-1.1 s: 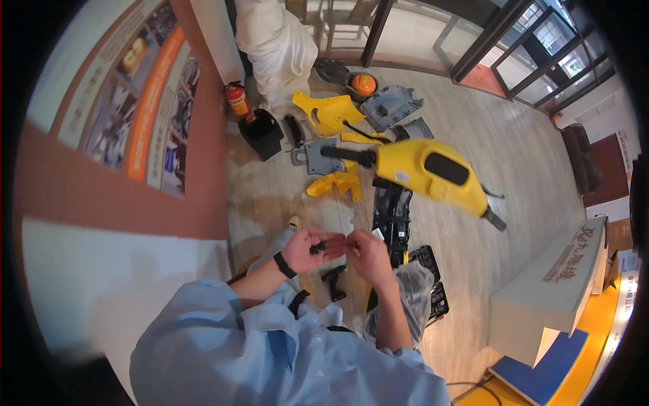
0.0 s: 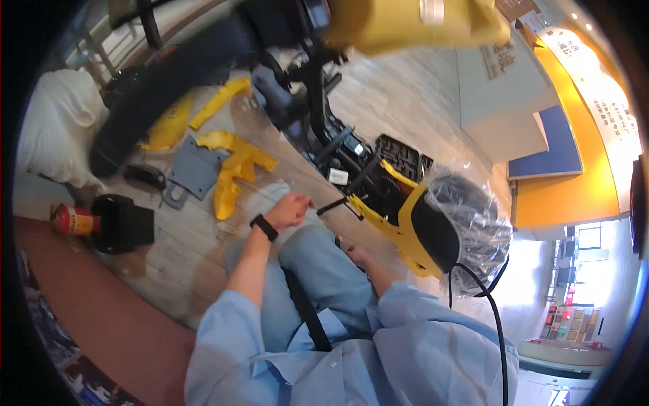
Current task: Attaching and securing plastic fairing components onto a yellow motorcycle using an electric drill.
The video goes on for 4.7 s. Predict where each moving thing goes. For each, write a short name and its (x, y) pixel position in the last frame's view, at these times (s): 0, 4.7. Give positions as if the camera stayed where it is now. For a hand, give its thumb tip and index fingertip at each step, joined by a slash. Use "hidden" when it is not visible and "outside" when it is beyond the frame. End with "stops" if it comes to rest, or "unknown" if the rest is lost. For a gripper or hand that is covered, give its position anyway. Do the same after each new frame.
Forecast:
black cordless drill: (340, 245) (365, 256)
right hand: (342, 254)/(346, 255) (361, 252)/(372, 248)

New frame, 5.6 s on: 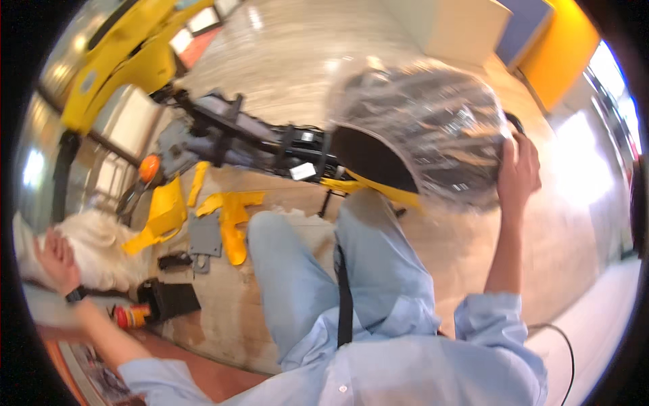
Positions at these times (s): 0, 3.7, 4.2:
black cordless drill: hidden (392, 249) (361, 218)
right hand: (508, 145)/(521, 138) (402, 218)/(408, 214) (341, 217)/(343, 213)

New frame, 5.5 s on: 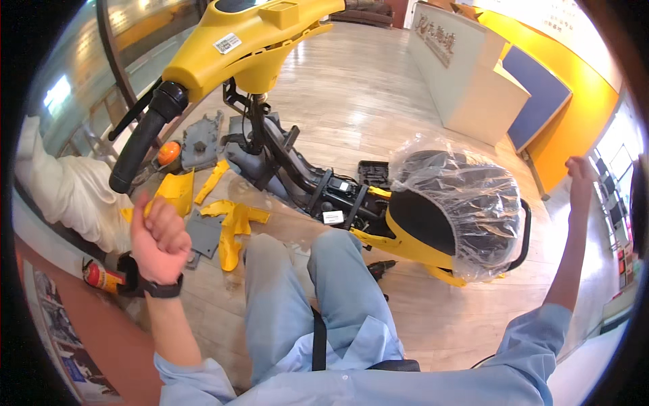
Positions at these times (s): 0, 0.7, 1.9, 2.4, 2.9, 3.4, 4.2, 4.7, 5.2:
handful of small black screws: hidden hidden hidden (231, 319) (248, 340) (243, 338) (243, 337) hidden hidden
left hand: (146, 195)/(148, 226) (126, 165)/(123, 193) (122, 164)/(130, 200) (225, 307)/(227, 312) (244, 337)/(243, 334) (245, 337)/(241, 335) (242, 343)/(239, 343) (240, 342)/(240, 339) (230, 301)/(235, 296)
right hand: (570, 169)/(569, 168) (542, 221)/(529, 215) (531, 223)/(527, 227) (430, 242)/(426, 238) (367, 273)/(368, 272) (373, 264)/(376, 265) (377, 265)/(380, 265) (384, 265)/(386, 264) (356, 236)/(357, 234)

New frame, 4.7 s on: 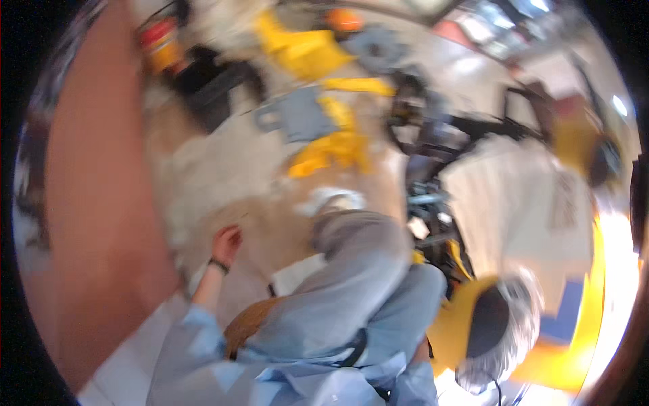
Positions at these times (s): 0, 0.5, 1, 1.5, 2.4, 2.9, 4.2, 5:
open black tool case: (468, 245) (468, 245) (468, 245) (468, 245) (468, 245) (468, 245) (489, 201) (496, 255)
left hand: (235, 229)/(236, 224) (373, 260)/(377, 256) (435, 212)/(437, 211) (398, 209)/(397, 210) (395, 210)/(393, 209) (386, 206)/(385, 205) (376, 206)/(376, 207) (372, 208)/(371, 208)
right hand: (403, 298)/(402, 297) (427, 268)/(425, 266) (452, 216)/(451, 218) (449, 259)/(447, 260) (432, 277)/(426, 274) (423, 268)/(421, 268) (434, 212)/(433, 213) (415, 227)/(412, 223)

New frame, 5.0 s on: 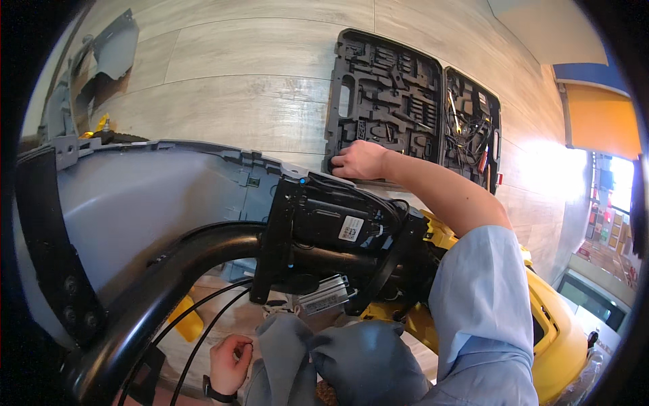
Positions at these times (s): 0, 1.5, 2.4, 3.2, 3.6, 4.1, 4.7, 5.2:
left hand: (249, 348)/(248, 344) (229, 402)/(223, 395) unknown
right hand: (345, 171)/(336, 170) (376, 73)/(395, 80) unknown

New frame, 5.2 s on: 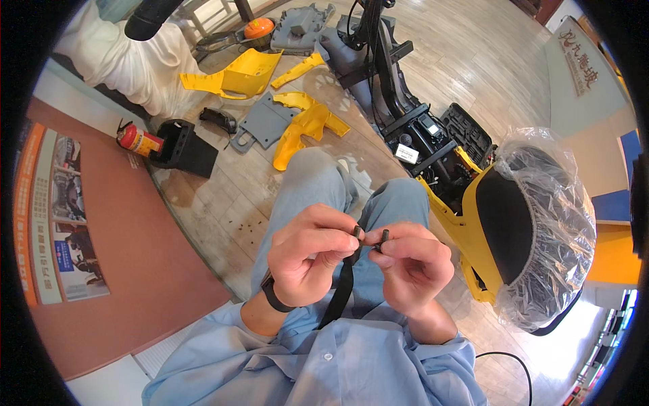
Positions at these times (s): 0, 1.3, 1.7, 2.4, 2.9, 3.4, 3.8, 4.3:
black flanged bolt: (357, 234) (359, 245) (360, 247) (354, 250) (356, 230) (361, 232) (354, 225) (367, 236)
black flanged bolt: (382, 242) (373, 247) (373, 250) (372, 248) (382, 240) (386, 232) (386, 227) (376, 234)
left hand: (355, 244)/(351, 239) (361, 256)/(346, 244) (358, 253)/(348, 246) (352, 257)/(329, 240) (347, 244)/(345, 224) (359, 243)/(359, 223) (356, 236)/(350, 214) (365, 241)/(361, 227)
right hand: (366, 251)/(383, 247) (358, 258)/(380, 247) (357, 260)/(380, 251) (360, 260)/(378, 252) (368, 251)/(385, 239) (381, 240)/(393, 231) (383, 242)/(393, 228) (367, 245)/(382, 234)

